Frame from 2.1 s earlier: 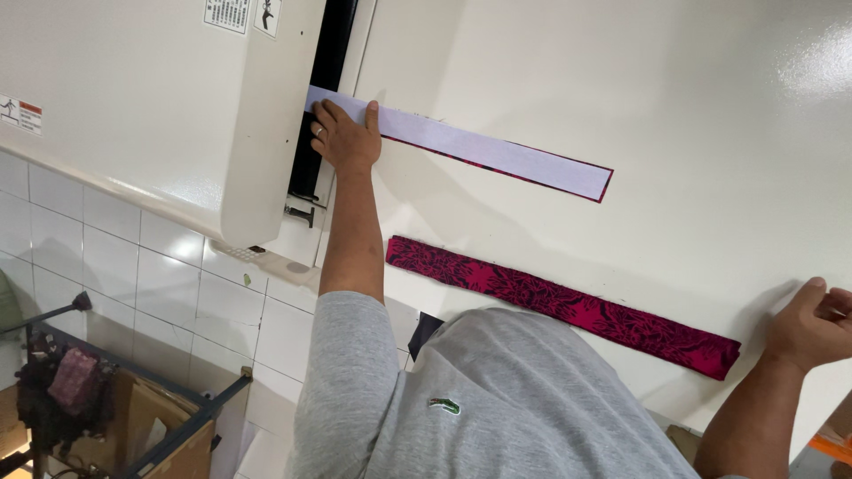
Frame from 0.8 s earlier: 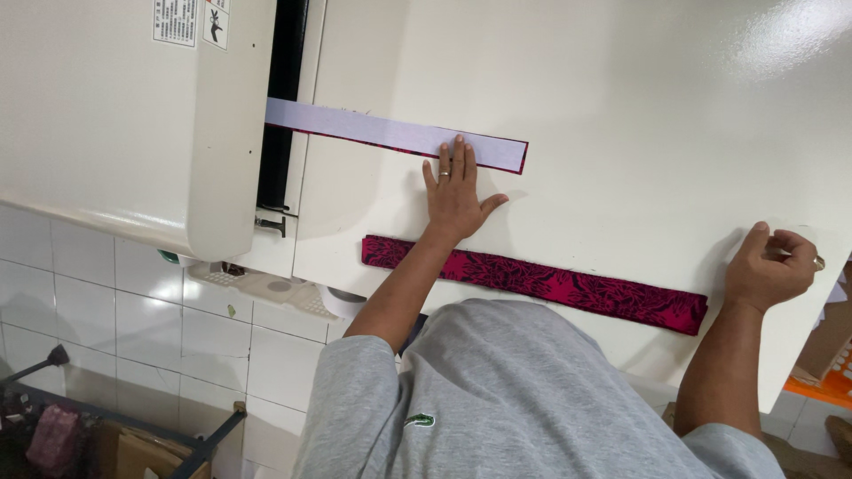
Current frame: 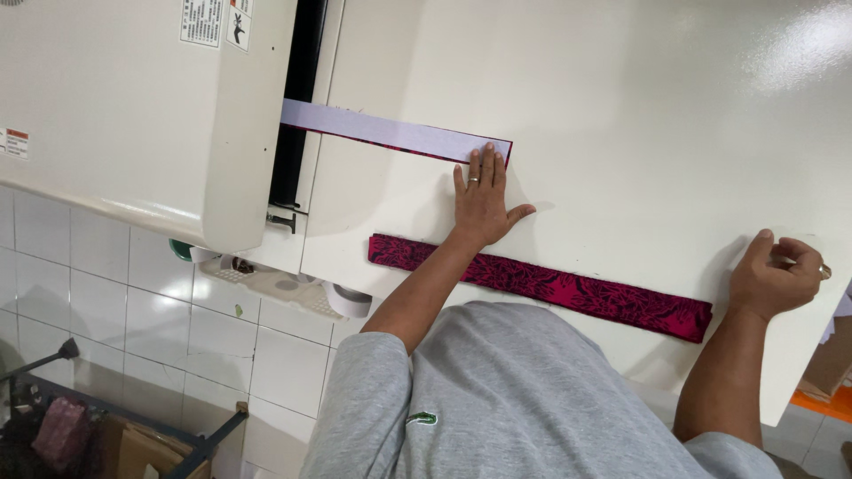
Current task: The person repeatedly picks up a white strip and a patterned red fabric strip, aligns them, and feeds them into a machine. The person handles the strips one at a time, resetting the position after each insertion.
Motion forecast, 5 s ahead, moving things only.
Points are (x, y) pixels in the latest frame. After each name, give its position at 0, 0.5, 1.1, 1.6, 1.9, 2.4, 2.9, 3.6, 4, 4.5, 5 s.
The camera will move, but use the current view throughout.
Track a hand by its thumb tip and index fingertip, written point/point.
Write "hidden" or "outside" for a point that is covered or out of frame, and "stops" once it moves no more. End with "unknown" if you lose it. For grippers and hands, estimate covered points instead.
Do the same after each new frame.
white strip: (393, 133) (384, 133) (373, 135) (365, 133) (364, 133) (357, 131) (351, 131) (343, 127) (339, 126) (322, 117) (322, 117)
patterned red fabric strip: (393, 146) (385, 146) (376, 147) (368, 145) (368, 144) (361, 142) (355, 143) (347, 138) (343, 137) (332, 128) (332, 128)
left hand: (534, 208)/(496, 154) (527, 200)/(484, 152) (514, 192)/(467, 150) (503, 184)/(453, 147) (499, 182)/(449, 147) (489, 176)/(438, 145) (480, 177)/(427, 146) (464, 168)/(413, 141) (457, 169)/(405, 143) (386, 228)/(372, 225) (385, 246)/(378, 253)
right hand: (765, 249)/(778, 249) (767, 250)/(779, 248) (767, 248)/(780, 248) (766, 248)/(780, 246) (768, 247)/(781, 246) (768, 247)/(781, 247) (771, 247)/(783, 247) (772, 246)/(785, 246) (772, 243)/(784, 243) (779, 243)/(790, 245) (787, 238)/(795, 245)

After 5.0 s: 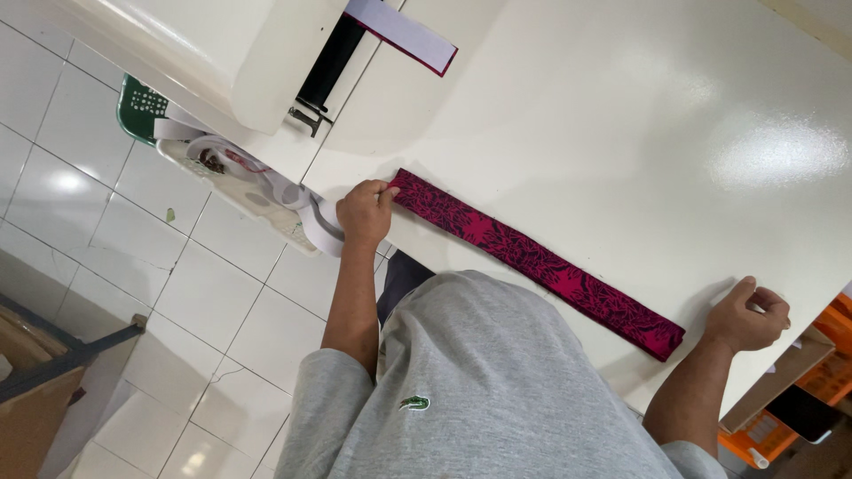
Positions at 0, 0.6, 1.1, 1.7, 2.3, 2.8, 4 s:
patterned red fabric strip: (535, 261) (528, 243) (572, 206) (581, 167) (564, 198) stops
white strip: hidden hidden hidden hidden (318, 224) (325, 247) (258, 233)
left hand: (397, 187)/(387, 191) (467, 206)/(469, 207) (433, 98)/(431, 103) (485, 143)/(459, 104) (307, 234)/(305, 242) (340, 264)/(340, 275) (269, 249)/(253, 212)
right hand: (751, 285)/(755, 292) (508, 261)/(518, 220) (706, 295)/(711, 287) (659, 255)/(709, 241) (763, 332)/(802, 351) (749, 334)/(774, 348) (692, 271)/(723, 265)

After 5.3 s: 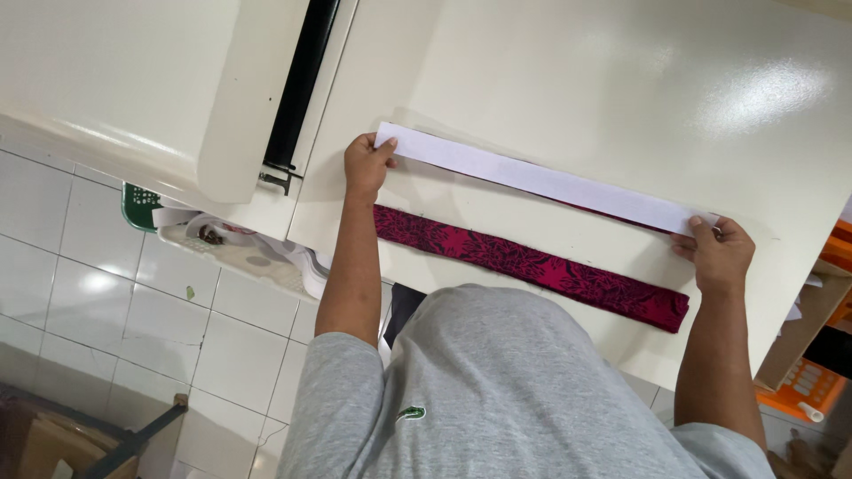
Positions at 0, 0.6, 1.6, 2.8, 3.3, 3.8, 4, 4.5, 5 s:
patterned red fabric strip: (546, 198) (546, 198) (546, 198) (546, 198) (535, 193) (471, 161) (458, 153) (438, 119) (422, 109)
white strip: (546, 180) (552, 181) (547, 183) (544, 182) (533, 180) (470, 149) (458, 141) (434, 112) (418, 104)
left hand: (393, 139)/(390, 139) (397, 144)/(385, 147) (394, 151)/(392, 150) (440, 163)/(401, 141) (454, 163)/(393, 139) (389, 125)/(330, 103) (378, 114)/(322, 91) (351, 78)/(298, 67) (340, 56)/(285, 56)
right hand: (698, 219)/(698, 217) (701, 218)/(699, 221) (692, 216)/(692, 218) (686, 221)/(710, 222) (695, 227)/(714, 226) (715, 249)/(725, 245) (714, 248)/(722, 245) (716, 238)/(721, 235) (715, 236)/(721, 232)

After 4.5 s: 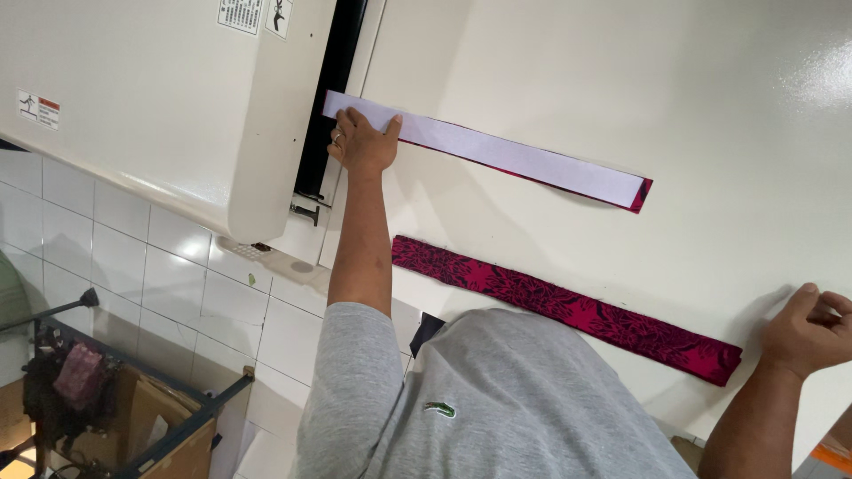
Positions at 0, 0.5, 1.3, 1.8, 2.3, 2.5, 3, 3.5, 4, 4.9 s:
patterned red fabric strip: (486, 165) (470, 153) (460, 151) (449, 149) (452, 152) (449, 152) (443, 145) (429, 143) (422, 141) (410, 137)
white strip: (483, 149) (467, 140) (456, 137) (449, 133) (453, 137) (451, 137) (445, 130) (430, 129) (423, 125) (412, 123)
left hand: (399, 121)/(348, 110) (388, 99)/(336, 99) (433, 125)/(375, 107) (519, 186)/(471, 138) (567, 209)/(526, 152) (570, 210)/(529, 153) (567, 209)/(526, 154) (560, 211)/(518, 158) (548, 205)/(504, 157) (531, 193)/(484, 150)

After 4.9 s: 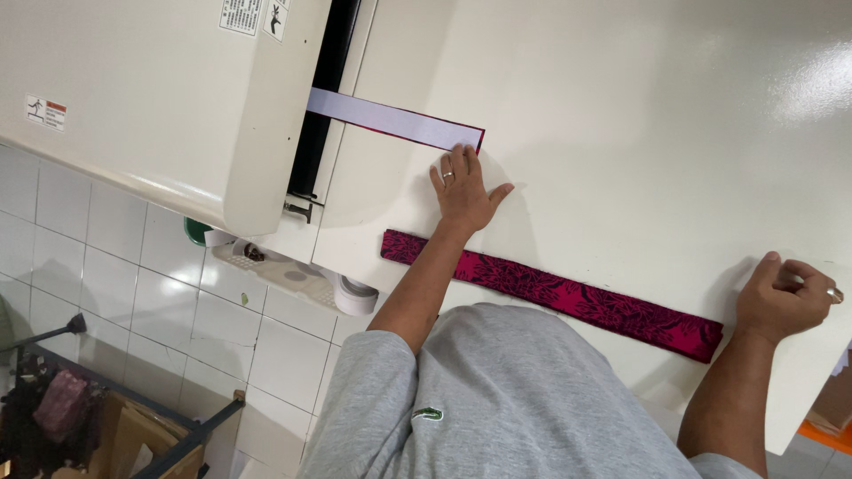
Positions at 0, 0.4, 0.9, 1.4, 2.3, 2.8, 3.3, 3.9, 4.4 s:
patterned red fabric strip: (393, 134) (389, 133) (383, 131) (375, 130) (367, 126) (359, 126) (353, 124) (311, 120) (311, 120)
white strip: (394, 121) (391, 120) (385, 117) (377, 116) (367, 112) (360, 111) (354, 110) (313, 107) (313, 107)
left hand: (510, 186)/(465, 148) (502, 180)/(456, 144) (492, 172)/(445, 139) (480, 165)/(431, 134) (462, 157)/(411, 129) (450, 153)/(400, 126) (439, 147)/(390, 123) (420, 173)/(371, 152) (396, 236)/(382, 240)

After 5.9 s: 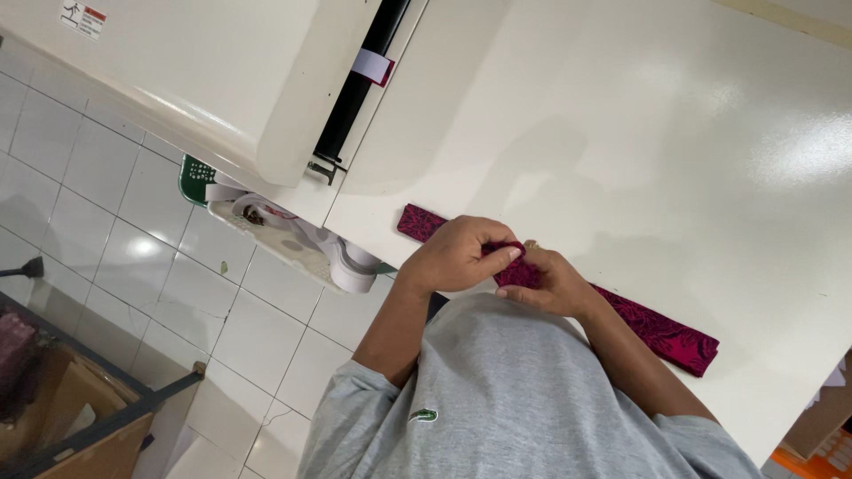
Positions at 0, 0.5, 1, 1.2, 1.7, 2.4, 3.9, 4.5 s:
patterned red fabric strip: (532, 275) (566, 237) (601, 196) (598, 192) stops
white strip: hidden hidden hidden hidden hidden (346, 265) (472, 202) (557, 197)
left hand: (509, 248)/(506, 251) (428, 152)/(433, 161) (485, 154)/(454, 116) (496, 168)/(464, 130) (337, 223)/(326, 222) (359, 280)/(352, 290) (496, 213)/(510, 187) (441, 141)/(450, 145)
right hand: (505, 293)/(511, 269) (682, 317)/(691, 318) (711, 259)/(750, 244) (684, 264)/(732, 246) (808, 325)/(834, 337) (807, 326)/(812, 344) (568, 279)/(571, 248) (712, 261)/(712, 261)

